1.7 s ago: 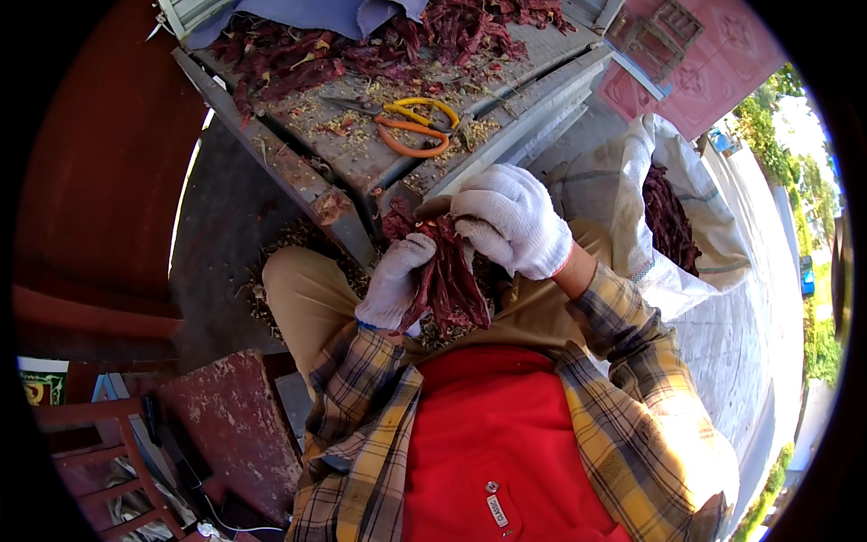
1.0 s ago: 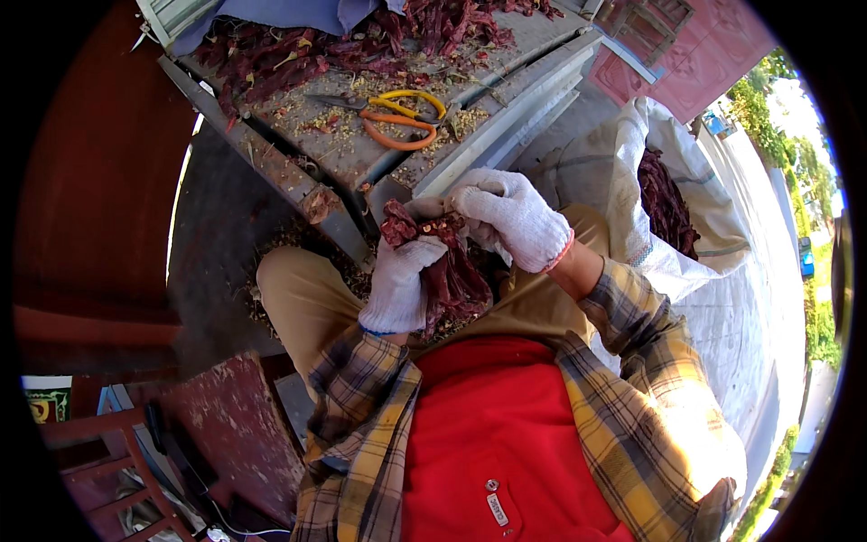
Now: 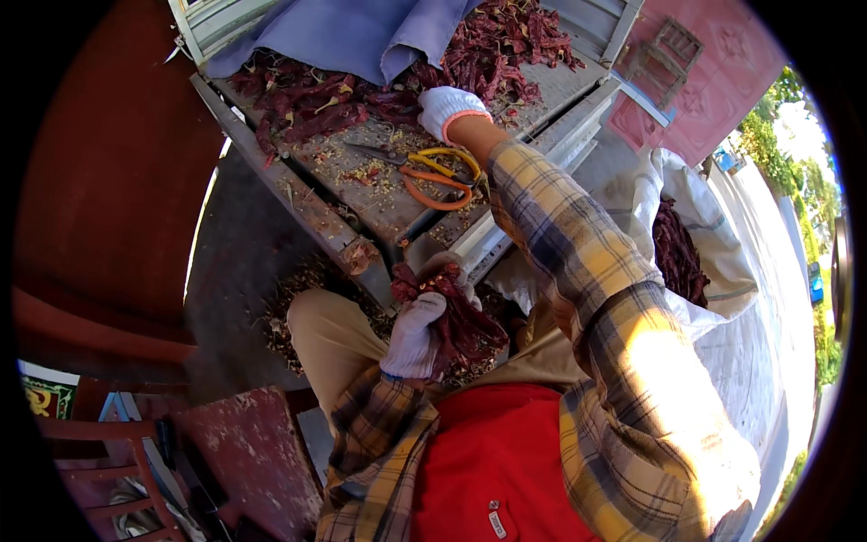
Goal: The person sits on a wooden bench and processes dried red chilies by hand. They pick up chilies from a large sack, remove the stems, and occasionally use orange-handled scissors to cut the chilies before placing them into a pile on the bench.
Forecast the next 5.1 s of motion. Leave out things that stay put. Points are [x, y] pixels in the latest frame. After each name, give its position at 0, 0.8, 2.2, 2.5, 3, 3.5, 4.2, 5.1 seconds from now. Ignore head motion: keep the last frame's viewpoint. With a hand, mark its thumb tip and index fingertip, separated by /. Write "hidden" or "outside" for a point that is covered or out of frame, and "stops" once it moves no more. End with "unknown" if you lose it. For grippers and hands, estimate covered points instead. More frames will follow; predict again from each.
bunch of dried red chilies: [454, 318] [448, 310] [462, 325] [453, 327] [453, 332] [465, 325] [451, 294] [516, 282]
left hand: [432, 294]/[450, 260] [423, 293]/[434, 250] [440, 309]/[468, 292] [430, 299]/[455, 282] [445, 318]/[462, 287] [455, 326]/[461, 283] [432, 283]/[445, 270] [489, 321]/[501, 290]
right hand: [427, 110]/[427, 109] [478, 106]/[466, 99] [499, 277]/[490, 267] [494, 290]/[485, 278] [490, 284]/[475, 276] [492, 270]/[477, 273] [454, 340]/[477, 269] [514, 310]/[519, 256]

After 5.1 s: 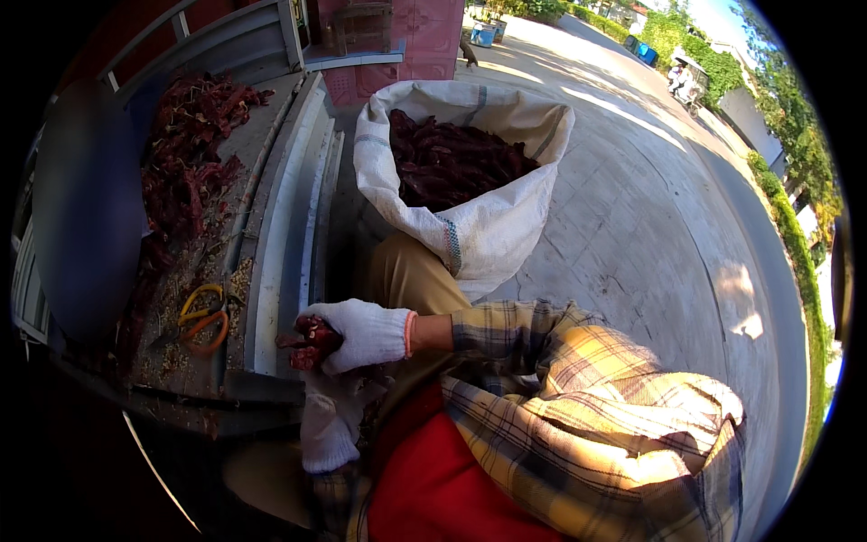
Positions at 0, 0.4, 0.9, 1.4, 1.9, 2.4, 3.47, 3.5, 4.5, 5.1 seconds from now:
bunch of dried red chilies: [316, 341] [446, 91] hidden hidden hidden hidden hidden hidden hidden hidden
single dried red chili: hidden hidden hidden hidden [228, 197] [285, 356] [309, 387] [311, 388] hidden [324, 406]
left hand: [329, 386]/[328, 347] [285, 397]/[310, 348] [282, 382]/[309, 340] [294, 384]/[309, 340] [298, 367]/[302, 329] [289, 349]/[286, 329] [304, 362]/[306, 345] [304, 362]/[306, 346] [311, 375]/[324, 376] [306, 373]/[313, 372]
right hand: [330, 366]/[304, 318] [431, 115]/[459, 99] [396, 104]/[399, 98] [192, 193]/[212, 180] [202, 181]/[214, 172] [306, 369]/[311, 352] [294, 350]/[284, 349] [293, 351]/[285, 351] [297, 363]/[298, 371] [316, 304]/[307, 302]

